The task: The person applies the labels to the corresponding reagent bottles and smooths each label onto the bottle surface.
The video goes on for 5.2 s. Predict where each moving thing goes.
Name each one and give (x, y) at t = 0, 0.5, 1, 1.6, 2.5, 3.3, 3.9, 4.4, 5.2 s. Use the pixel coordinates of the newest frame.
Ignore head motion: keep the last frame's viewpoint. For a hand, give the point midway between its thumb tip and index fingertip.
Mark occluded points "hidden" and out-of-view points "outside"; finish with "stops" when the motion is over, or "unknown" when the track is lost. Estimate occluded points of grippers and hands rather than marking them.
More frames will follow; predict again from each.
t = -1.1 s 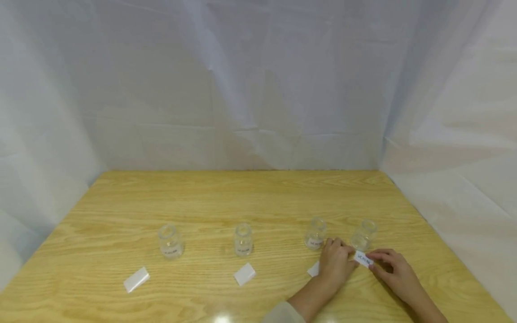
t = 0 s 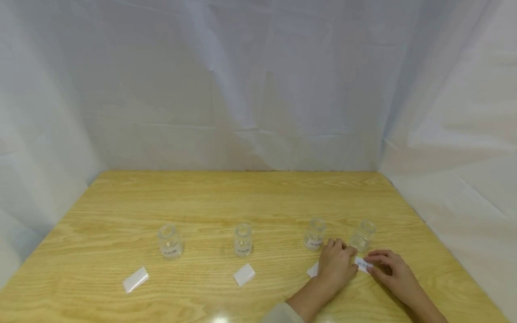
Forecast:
white adhesive label with writing: (364, 265) (363, 265) (364, 267) (364, 266) (361, 262) (363, 256) (371, 249) (375, 248) (381, 249)
left hand: (348, 256) (347, 259) (350, 260) (349, 260) (348, 256) (344, 251) (338, 246) stops
right hand: (356, 261) (355, 259) (357, 255) (355, 253) (351, 254) (357, 251) (368, 247) (374, 246) (382, 244)

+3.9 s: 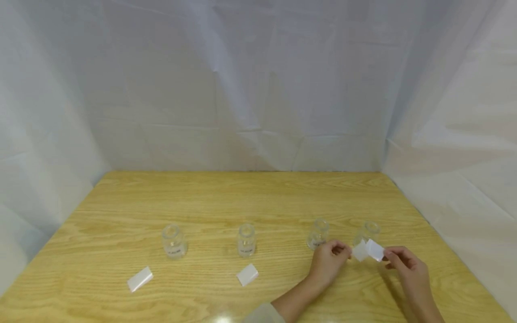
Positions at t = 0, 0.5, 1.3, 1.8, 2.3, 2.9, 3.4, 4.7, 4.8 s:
white adhesive label with writing: (375, 249) (379, 249) (384, 250) (391, 247) (390, 247) (385, 249) (370, 253) stops
white label backing paper: (360, 251) (360, 251) (362, 251) (363, 264) (364, 277) stops
left hand: (342, 247) (342, 248) (340, 247) (343, 257) (342, 265) (347, 260) (362, 258) (354, 249) (352, 248)
right hand: (372, 247) (378, 247) (386, 245) (390, 244) (388, 244) (384, 246) (368, 250) stops

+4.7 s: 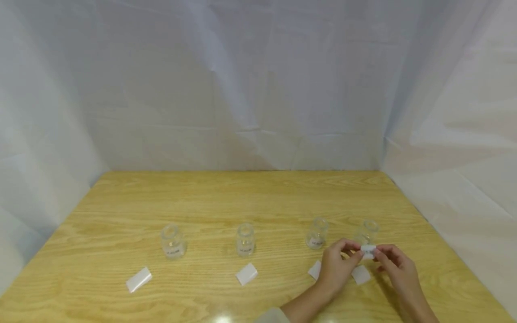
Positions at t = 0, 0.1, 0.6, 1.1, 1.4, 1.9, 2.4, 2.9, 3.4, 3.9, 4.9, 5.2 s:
left hand: (352, 247) (351, 246) (353, 245) (353, 244) (352, 240) (352, 241) (353, 241) (353, 239) stops

